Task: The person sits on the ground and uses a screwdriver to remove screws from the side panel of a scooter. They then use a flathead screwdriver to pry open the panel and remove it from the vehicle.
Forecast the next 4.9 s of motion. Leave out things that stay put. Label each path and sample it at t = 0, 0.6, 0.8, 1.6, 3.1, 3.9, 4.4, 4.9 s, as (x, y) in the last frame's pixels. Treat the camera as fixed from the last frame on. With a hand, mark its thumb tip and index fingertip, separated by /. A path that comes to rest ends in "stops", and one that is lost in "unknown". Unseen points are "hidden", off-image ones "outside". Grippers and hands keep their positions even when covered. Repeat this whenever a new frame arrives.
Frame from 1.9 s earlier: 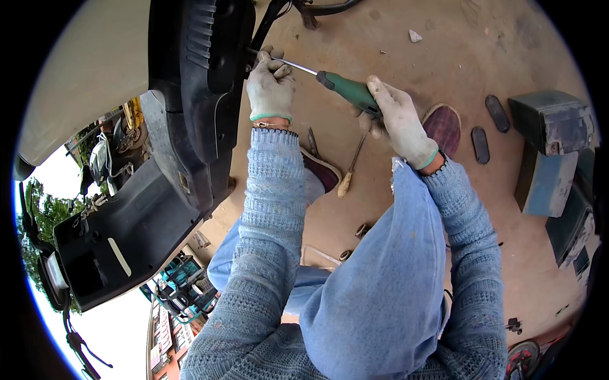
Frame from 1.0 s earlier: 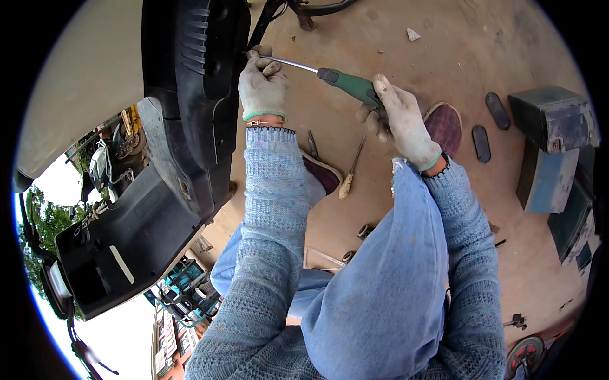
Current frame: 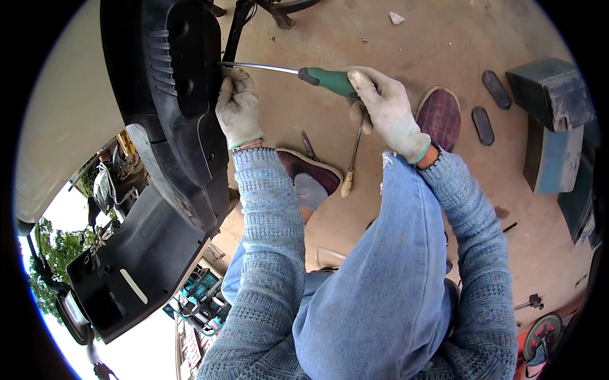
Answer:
green-handled screwdriver: (318, 77) (306, 74) (300, 88) (308, 85) (318, 85) (317, 86) (313, 87) (311, 67)
left hand: (225, 81)/(218, 71) (221, 67)/(228, 56) (220, 69)/(225, 58) (242, 68)/(248, 59) (235, 62)/(245, 56) (234, 64)/(237, 58) (224, 65)/(231, 59) (287, 73)/(302, 68)
right hand: (348, 91)/(342, 82) (329, 94)/(327, 67) (323, 111)/(322, 85) (343, 87)/(328, 101) (353, 101)/(347, 85) (344, 107)/(345, 84) (343, 113)/(344, 89) (340, 79)/(342, 61)

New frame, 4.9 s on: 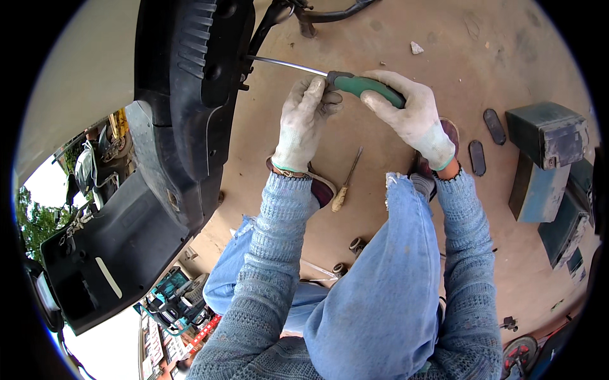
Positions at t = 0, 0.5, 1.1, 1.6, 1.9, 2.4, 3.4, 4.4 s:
green-handled screwdriver: (339, 81) (332, 95) (335, 90) (329, 97) (330, 92) (336, 92) (338, 82) (329, 87)
left hand: (314, 82)/(327, 79) (239, 85)/(243, 73) (291, 67)/(309, 61) (265, 66)/(281, 63) (268, 66)/(278, 58) (265, 64)/(277, 57) (264, 62)/(277, 52) (264, 65)/(273, 55)
right hand: (366, 98)/(368, 80) (349, 115)/(356, 99) (357, 102)/(360, 98) (366, 104)/(355, 104) (372, 113)/(361, 113) (382, 98)/(368, 124) (385, 86)/(370, 100) (377, 92)/(359, 103)

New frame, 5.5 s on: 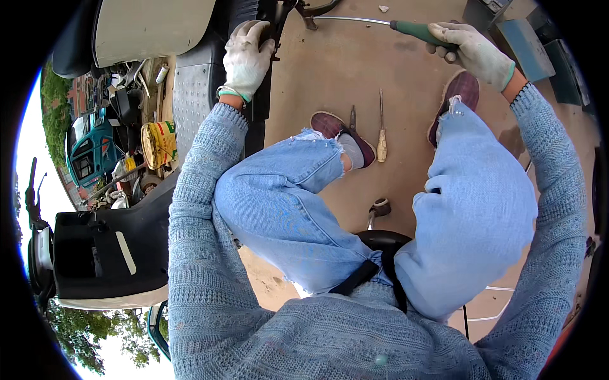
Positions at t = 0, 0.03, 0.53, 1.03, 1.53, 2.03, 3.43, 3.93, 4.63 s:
green-handled screwdriver: (400, 27) (404, 25) (386, 24) (370, 41) (356, 43) (344, 34) (351, 25) (346, 33) (342, 21)
left hand: (274, 40)/(269, 26) (268, 35)/(261, 18) (273, 38)/(232, 6) (261, 35)/(233, 5) (261, 36)/(235, 5) (268, 35)/(239, 3) (249, 25)/(253, 20) (343, 37)/(343, 45) (338, 13)/(344, 15)
right hand: (430, 24)/(422, 33) (438, 24)/(431, 35) (413, 27)/(403, 31) (395, 48)/(386, 48) (373, 54)/(370, 49) (353, 50)/(359, 50) (382, 15)/(378, 22) (377, 21)/(369, 28) (357, 23)/(361, 11)

